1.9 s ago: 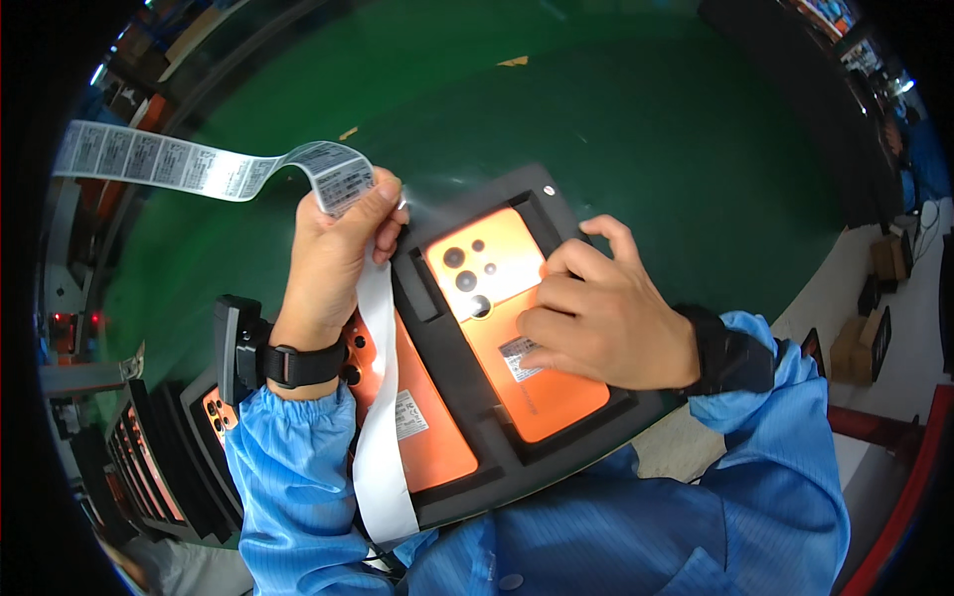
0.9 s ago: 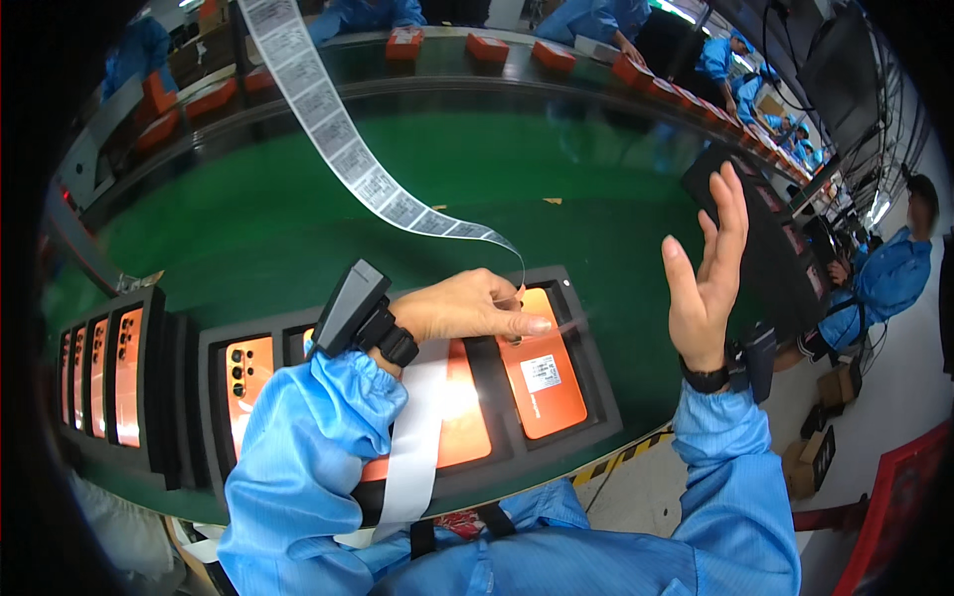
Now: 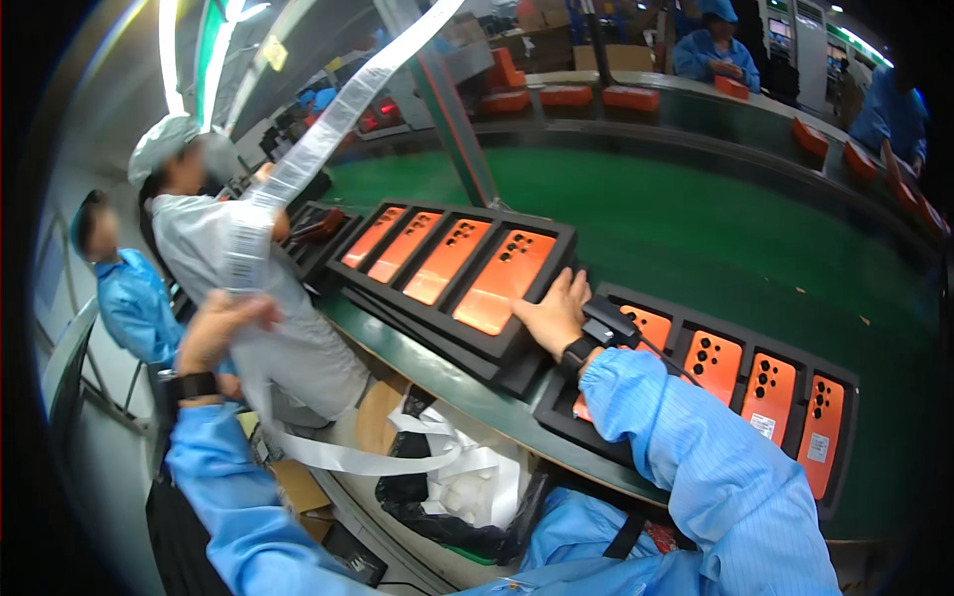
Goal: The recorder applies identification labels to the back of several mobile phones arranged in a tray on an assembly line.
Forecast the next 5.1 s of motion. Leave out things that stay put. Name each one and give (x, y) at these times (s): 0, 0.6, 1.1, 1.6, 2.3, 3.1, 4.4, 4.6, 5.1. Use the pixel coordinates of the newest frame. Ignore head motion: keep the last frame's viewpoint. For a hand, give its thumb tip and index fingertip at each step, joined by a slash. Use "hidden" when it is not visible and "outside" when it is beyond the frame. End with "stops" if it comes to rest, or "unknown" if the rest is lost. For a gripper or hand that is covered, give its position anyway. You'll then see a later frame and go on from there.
long white strip of printed labels: (253, 223) (468, 293) (642, 364) (627, 307) (565, 296) (561, 316) (601, 330) (646, 330) (696, 255)
black foam tray of orange phones: (444, 265) (679, 357) (738, 411) (737, 407) (743, 403) stops
small grey printed label: hidden hidden hidden hidden hidden (605, 385) (782, 306) (790, 303) (764, 399)
left hand: (265, 303)/(273, 312) (385, 338)/(409, 361) (555, 394)/(532, 378) (545, 396)/(533, 385) (553, 356)/(578, 398) (563, 380)/(600, 384) (628, 457)/(638, 444) (613, 457)/(637, 448) (682, 293)/(674, 303)
right hand: (506, 303)/(570, 271) (882, 388)/(869, 342) (862, 472)/(863, 430) (859, 455)/(861, 413) (748, 419)/(739, 390) (600, 423)/(598, 403) (788, 315)/(780, 307) (794, 315)/(788, 304) (749, 429)/(737, 417)

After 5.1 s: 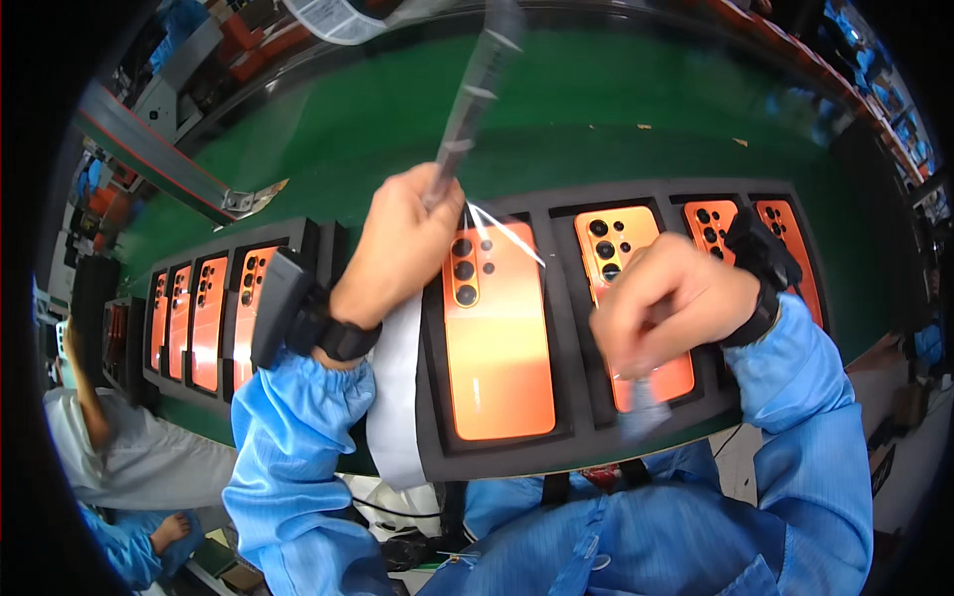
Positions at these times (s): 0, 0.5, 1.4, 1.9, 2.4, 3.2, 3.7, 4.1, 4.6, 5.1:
long white strip of printed labels: (459, 134) (417, 143) (416, 145) (415, 144) (415, 141) (410, 262) (442, 270) (449, 281) (479, 266) (445, 277)
small grey printed label: (644, 410) (499, 353) stops
small grey printed label: hidden hidden hidden hidden hidden (381, 362) (469, 389) (480, 394) (495, 387) (514, 395)
left hand: (459, 192)/(453, 210) (456, 170)/(452, 188) (454, 171)/(451, 191) (452, 173)/(449, 193) (453, 172)/(448, 192) (365, 422)/(415, 407) (508, 465)/(536, 376) (468, 377)/(536, 351) (480, 368)/(533, 336) (473, 361)/(530, 315)
right hand: (633, 381)/(606, 367) (510, 337)/(523, 331) (504, 341)/(518, 332) (505, 343)/(518, 335) (506, 380)/(486, 355) (661, 318)/(644, 301) (521, 440)/(504, 388) (523, 415)/(520, 399) (538, 422)/(526, 413) (567, 434)/(564, 414)

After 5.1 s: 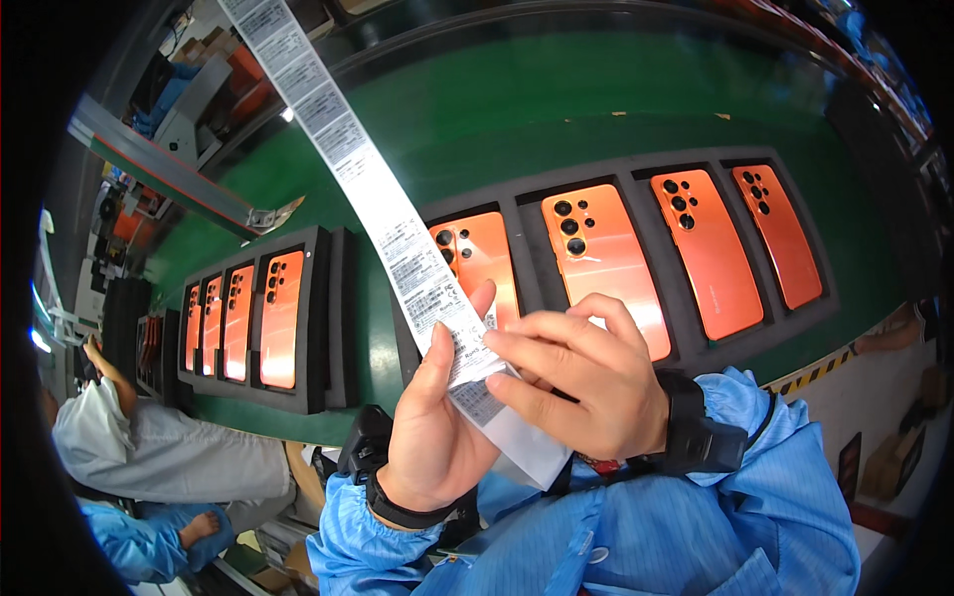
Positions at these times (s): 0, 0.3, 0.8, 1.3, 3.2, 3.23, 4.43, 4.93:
long white strip of printed labels: (413, 261) (425, 245) (452, 200) (498, 197) (508, 120) (509, 121) (510, 117) (501, 115)
small grey printed label: (474, 358) (486, 349) (655, 316) (731, 203) (602, 297) stops
left hand: (436, 327)/(494, 291) (453, 327)/(515, 297) (504, 296)/(526, 249) (579, 370)/(587, 357) (533, 150)/(535, 164) (534, 150)/(535, 164) (536, 148)/(537, 164) (531, 157)/(532, 170)
right hand: (528, 395)/(520, 375) (532, 386)/(523, 360) (684, 316)/(683, 278) (744, 198)/(740, 180) (607, 284)/(615, 275) (606, 285)/(615, 276) (604, 294)/(619, 271) (604, 253)/(605, 215)

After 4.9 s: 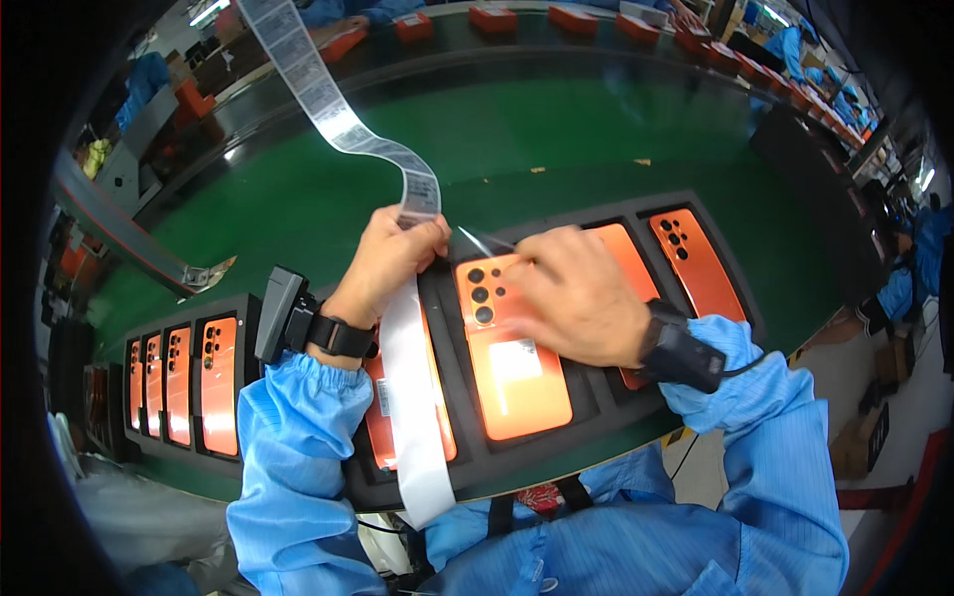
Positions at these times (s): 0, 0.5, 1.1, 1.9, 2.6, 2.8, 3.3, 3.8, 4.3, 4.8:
long white strip of printed labels: (417, 186) (434, 229) (424, 248) (462, 223) (446, 285) (448, 347) (528, 159) (518, 175) stops
small grey printed label: hidden (469, 352) (490, 366) (736, 246) (675, 234) (672, 242) (643, 312) (619, 333) stops
left hand: (445, 228)/(447, 241) (488, 438)/(526, 400) (469, 351)/(517, 335) (612, 378)/(611, 361) (618, 398)/(614, 389) (598, 399)/(604, 386) (557, 209)/(559, 226) stops
right hand: (517, 319)/(516, 284) (521, 404)/(505, 344) (531, 408)/(516, 385) (743, 253)/(752, 225) (693, 236)/(687, 227) (685, 238)/(678, 233) (642, 306)/(640, 301) (610, 328)/(624, 321) (609, 327)/(620, 320) (611, 339)/(620, 321)

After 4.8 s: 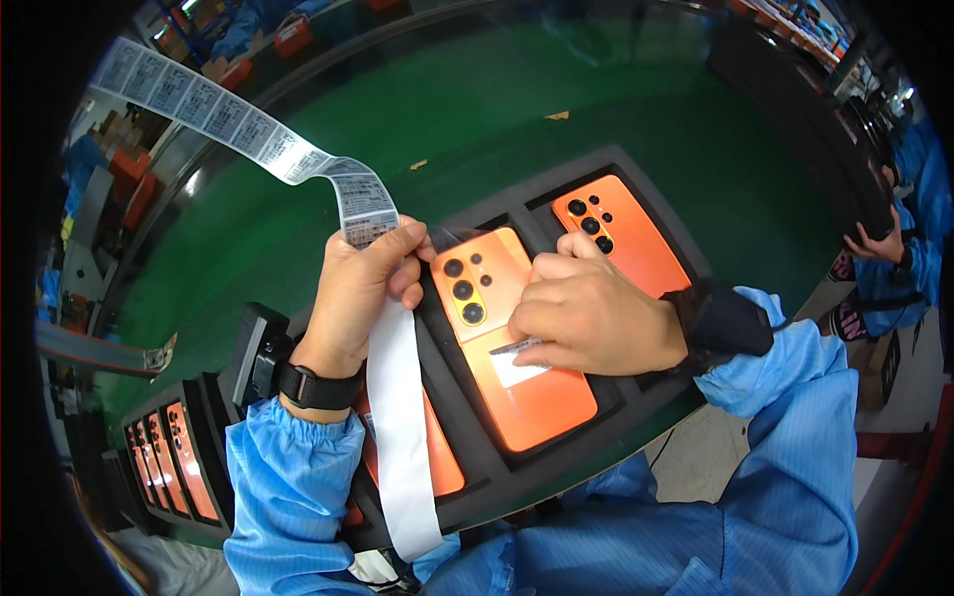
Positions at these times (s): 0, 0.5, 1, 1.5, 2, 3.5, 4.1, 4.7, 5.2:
long white strip of printed labels: (361, 197) (366, 186) (344, 229) (326, 220) (400, 210) (502, 123) (504, 117) (516, 108) (514, 120)
small grey printed label: (519, 362) (552, 356) stops
small grey printed label: hidden hidden hidden (430, 386) (521, 368) (692, 286) (675, 268) (682, 259) (691, 282)
left hand: (416, 221)/(423, 240) (419, 213)/(431, 230) (470, 362)/(496, 353) (408, 356)/(474, 322) (470, 302)/(521, 267) (554, 155)/(559, 171) (549, 143)/(553, 157) (561, 137)/(565, 151) unknown
right hand: (523, 362)/(533, 338) (521, 337)/(461, 233) (549, 297)/(530, 219) (505, 407)/(477, 394) (565, 385)/(541, 377) (675, 282)/(671, 272) (646, 269)/(652, 267) (652, 265)/(658, 264) (659, 282)/(664, 279)

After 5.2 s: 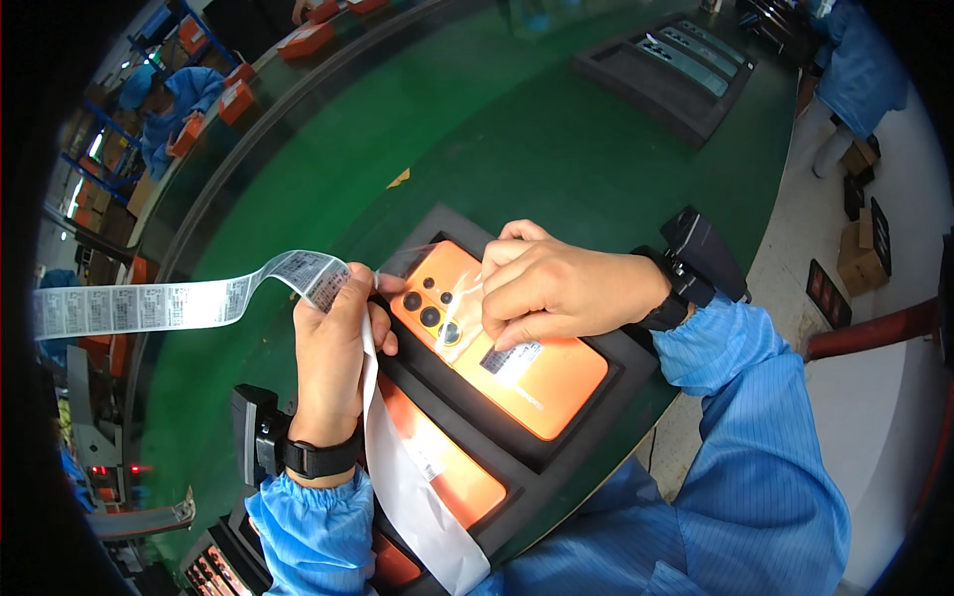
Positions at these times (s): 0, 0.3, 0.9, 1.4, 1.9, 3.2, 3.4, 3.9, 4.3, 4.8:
long white strip of printed labels: (303, 267) (304, 275) (303, 276) (306, 275) (307, 277) (258, 472) (173, 492) hidden (206, 579) outside
black foam tray of orange phones: (215, 574) (215, 574) (215, 574) (215, 574) (215, 574) (215, 574) (215, 574) outside (238, 590) (309, 535)
right hand: (504, 348)/(512, 339) (508, 379)/(502, 342) (511, 349)/(493, 303) (533, 338)/(485, 285) (539, 341)/(501, 262) (448, 391)/(427, 363) (490, 466)/(468, 433) (266, 588)/(227, 528) (266, 564)/(219, 526) (399, 521)/(216, 190)

